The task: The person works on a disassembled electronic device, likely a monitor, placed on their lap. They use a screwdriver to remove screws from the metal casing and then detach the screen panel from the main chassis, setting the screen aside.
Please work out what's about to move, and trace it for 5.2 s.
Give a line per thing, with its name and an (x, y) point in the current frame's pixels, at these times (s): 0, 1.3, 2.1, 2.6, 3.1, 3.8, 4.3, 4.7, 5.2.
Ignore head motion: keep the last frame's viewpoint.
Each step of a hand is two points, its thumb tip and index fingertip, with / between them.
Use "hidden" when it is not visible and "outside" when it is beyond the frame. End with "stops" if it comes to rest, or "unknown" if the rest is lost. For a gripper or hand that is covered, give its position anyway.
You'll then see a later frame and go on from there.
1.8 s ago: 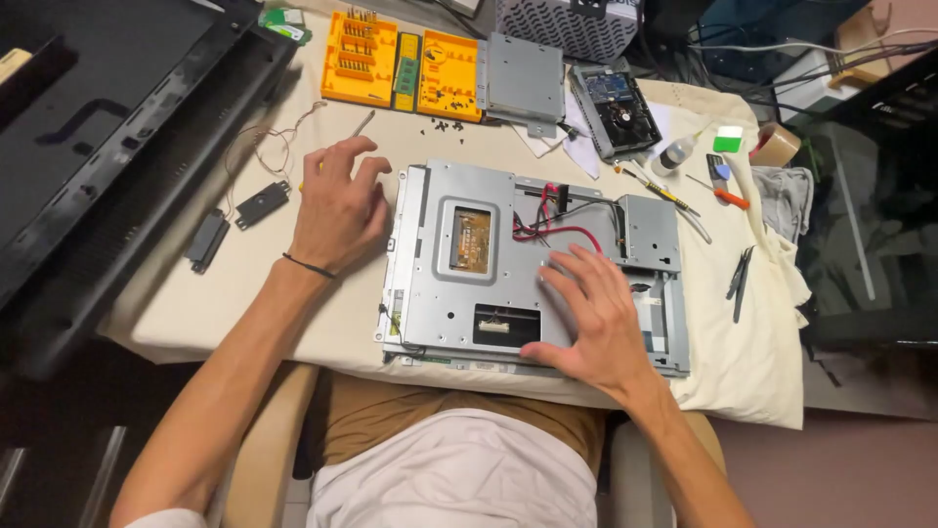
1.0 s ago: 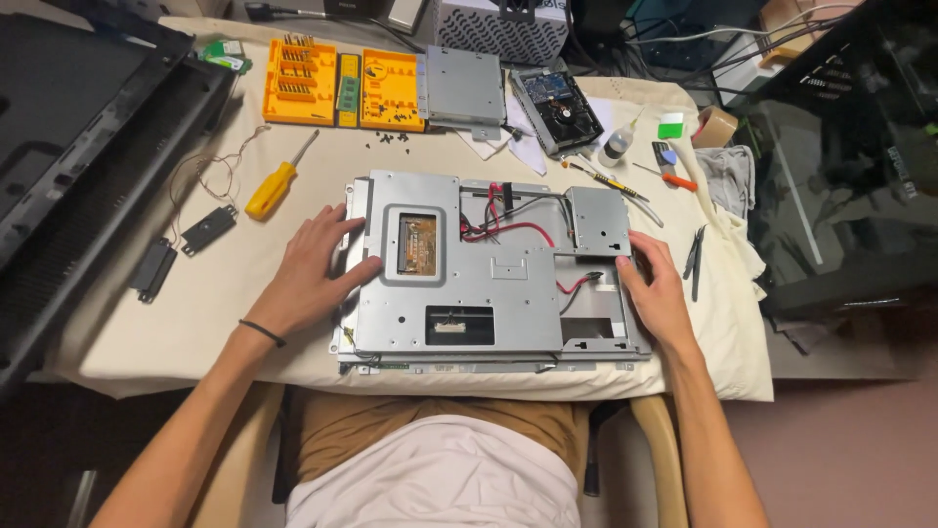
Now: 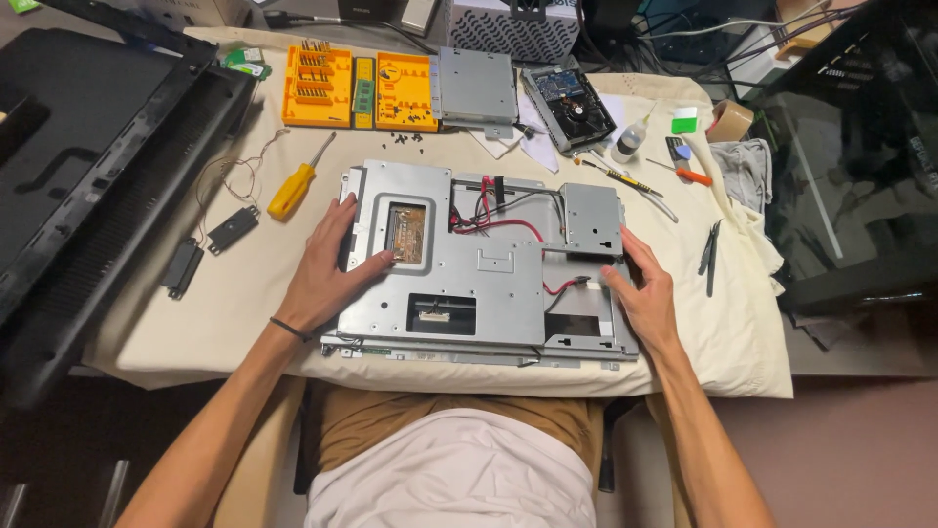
left hand: (396, 255)/(360, 207) (371, 243)/(358, 207) (410, 342)/(407, 326) (438, 344)/(429, 333) (421, 344)/(404, 314) (437, 340)/(415, 319) (440, 344)/(420, 323) (445, 320)/(419, 331) (448, 349)/(412, 325)
right hand: (601, 266)/(617, 232) (606, 269)/(621, 232) (574, 360)/(577, 333) (570, 360)/(571, 337) (521, 373)/(519, 320) (448, 349)/(456, 320) (454, 347)/(449, 319) (446, 349)/(449, 322) (451, 336)/(453, 316)

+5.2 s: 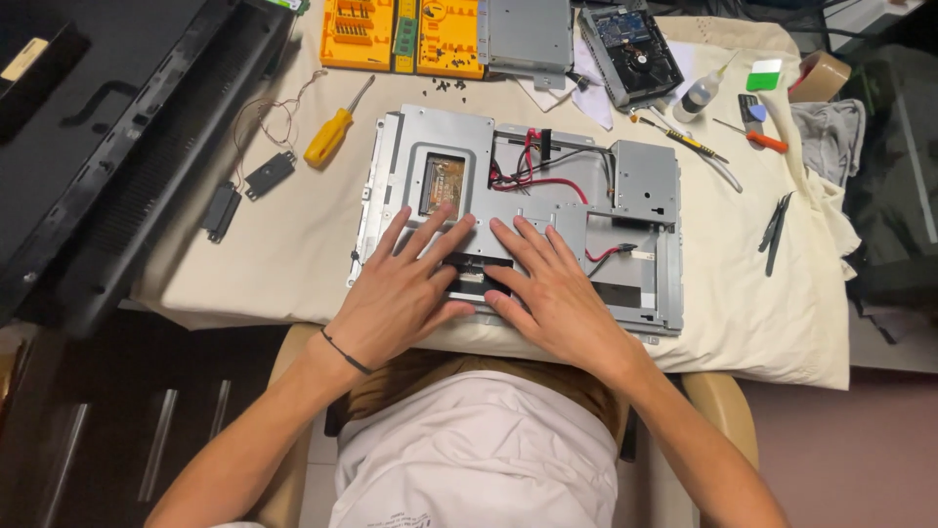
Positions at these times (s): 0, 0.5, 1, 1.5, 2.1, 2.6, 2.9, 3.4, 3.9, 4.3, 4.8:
left hand: (481, 310)/(444, 282) (433, 298)/(433, 289) (427, 300)/(445, 289) (432, 306)/(446, 292) (477, 271)/(482, 267) (473, 274)/(477, 263) (473, 272)/(477, 262) (469, 268)/(477, 259) stops
right hand: (485, 297)/(487, 277) (468, 263)/(463, 261) (461, 261)/(466, 258) (475, 260)/(475, 260) (530, 246)/(547, 251) (522, 349)/(530, 344) (524, 348)/(532, 342) (530, 348)/(537, 343) (502, 341)/(511, 296) (473, 315)/(494, 278) (473, 313)/(490, 278)

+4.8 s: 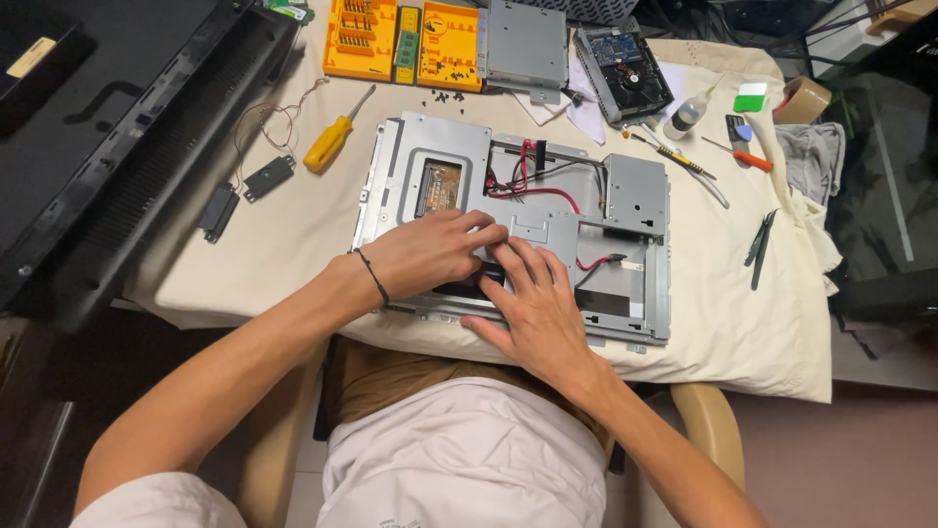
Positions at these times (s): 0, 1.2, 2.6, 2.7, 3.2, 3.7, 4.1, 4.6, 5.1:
left hand: (466, 271)/(466, 263) (416, 345)/(390, 205) (392, 306)/(371, 245) (391, 305)/(370, 243) (386, 319)/(371, 245) (363, 317)/(362, 255) (360, 315)/(349, 252) (354, 314)/(353, 266) (354, 307)/(340, 248)
right hand: (463, 318)/(481, 284) (599, 355)/(668, 249) (614, 342)/(622, 321) (614, 342)/(623, 321) (612, 344)/(622, 322) (596, 362)/(629, 322) (601, 356)/(629, 328) (613, 350)/(636, 338) (623, 343)/(641, 327)

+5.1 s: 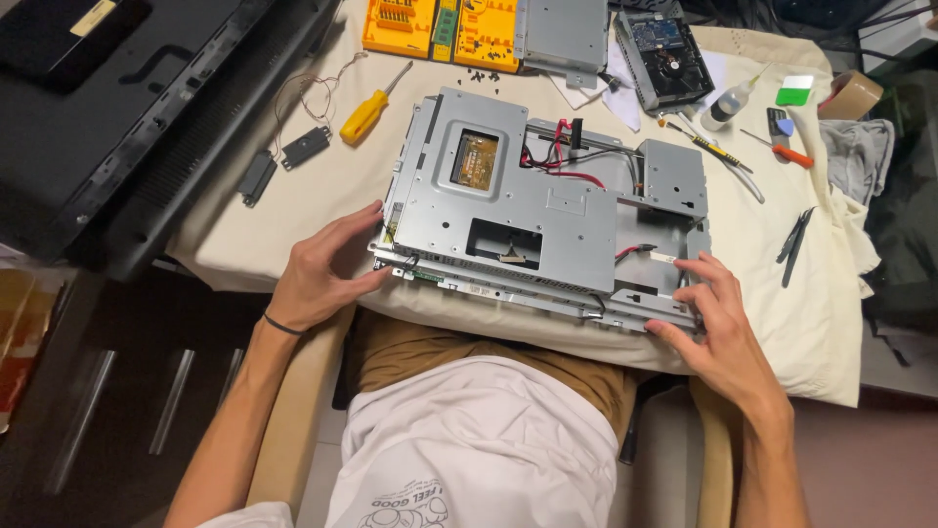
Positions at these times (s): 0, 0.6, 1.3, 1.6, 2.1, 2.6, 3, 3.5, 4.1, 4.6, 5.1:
left hand: (390, 273)/(381, 213) (401, 283)/(400, 230) (400, 288)/(391, 225) (397, 282)/(392, 225) (395, 275)/(389, 224) (390, 269)/(380, 216) (396, 274)/(384, 216) (393, 272)/(378, 229) (396, 272)/(393, 237) (394, 273)/(391, 237) (395, 265)/(386, 217)
right hand: (654, 327)/(673, 312) (643, 333)/(679, 286) (652, 335)/(696, 289) (652, 333)/(698, 291) (652, 330)/(696, 293) (657, 325)/(695, 291) (653, 325)/(685, 288) (653, 328)/(684, 292) (655, 324)/(675, 295) (658, 323)/(678, 293) (666, 320)/(686, 291)

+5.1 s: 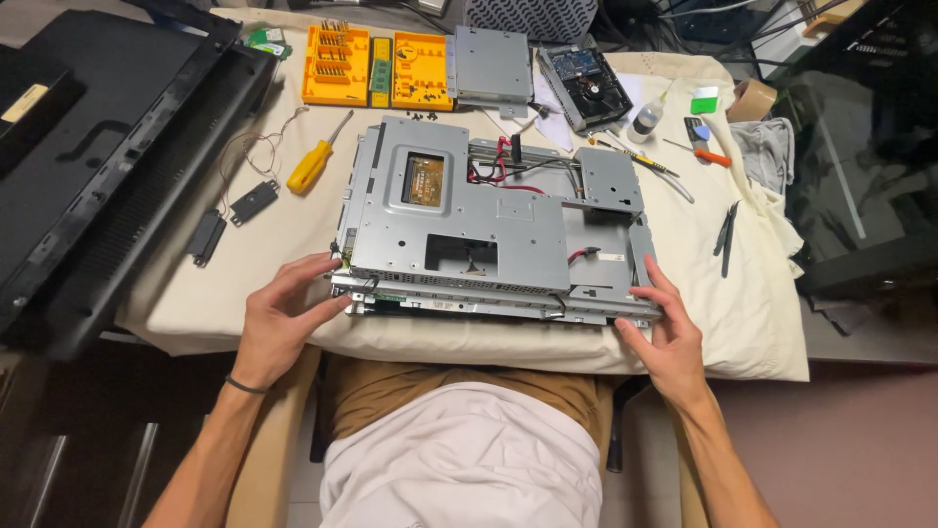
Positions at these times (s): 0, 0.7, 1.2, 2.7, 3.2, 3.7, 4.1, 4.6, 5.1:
silver metal monitor chassis: (495, 220) (505, 220) (505, 217) (504, 213) (506, 219) (505, 219) (484, 229) (481, 239) (475, 240)
left hand: (349, 304)/(334, 259) (358, 312)/(344, 271) (356, 303)/(342, 265) (362, 309)/(350, 275) (351, 322)/(339, 291) (344, 321)/(331, 291) (327, 333)/(314, 303) (327, 330)/(316, 303) (312, 335)/(308, 296)
right hand: (617, 323)/(631, 294) (624, 321)/(651, 284) (625, 315)/(652, 289) (619, 316)/(644, 294) (625, 327)/(654, 306) (628, 328)/(657, 307) (607, 332)/(631, 309) (591, 344)/(607, 316) (605, 351)/(625, 296)

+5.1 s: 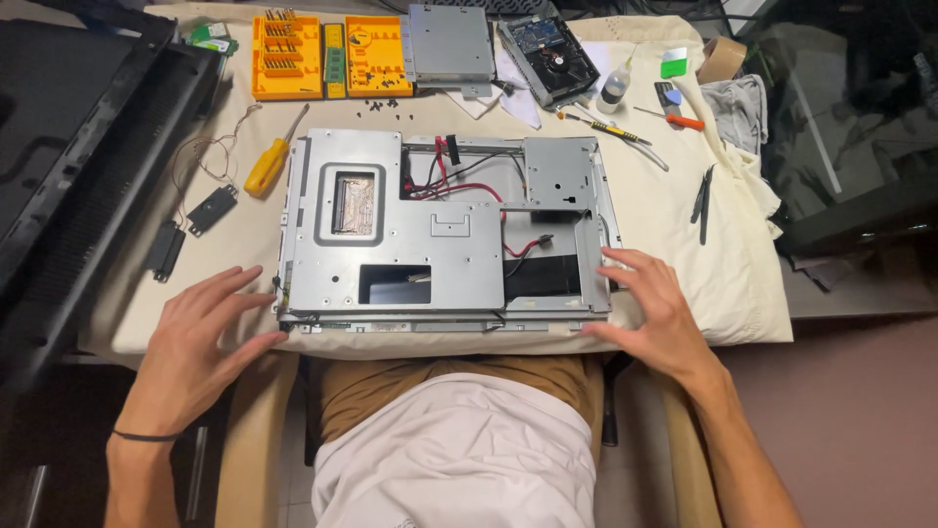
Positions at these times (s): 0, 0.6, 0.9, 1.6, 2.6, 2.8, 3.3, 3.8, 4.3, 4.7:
left hand: (280, 344)/(271, 305) (531, 253)/(552, 185) (558, 235)/(585, 135) (561, 218)/(567, 139) (558, 215)/(570, 156) stops
right hand: (584, 330)/(598, 272) (599, 214)/(607, 189) (607, 217)/(628, 161) (587, 179)/(587, 171) (586, 175)/(579, 178) (587, 174)/(579, 176) (593, 169)/(583, 176) (595, 167)/(584, 176) (590, 169)/(580, 173) (589, 173)/(581, 175)

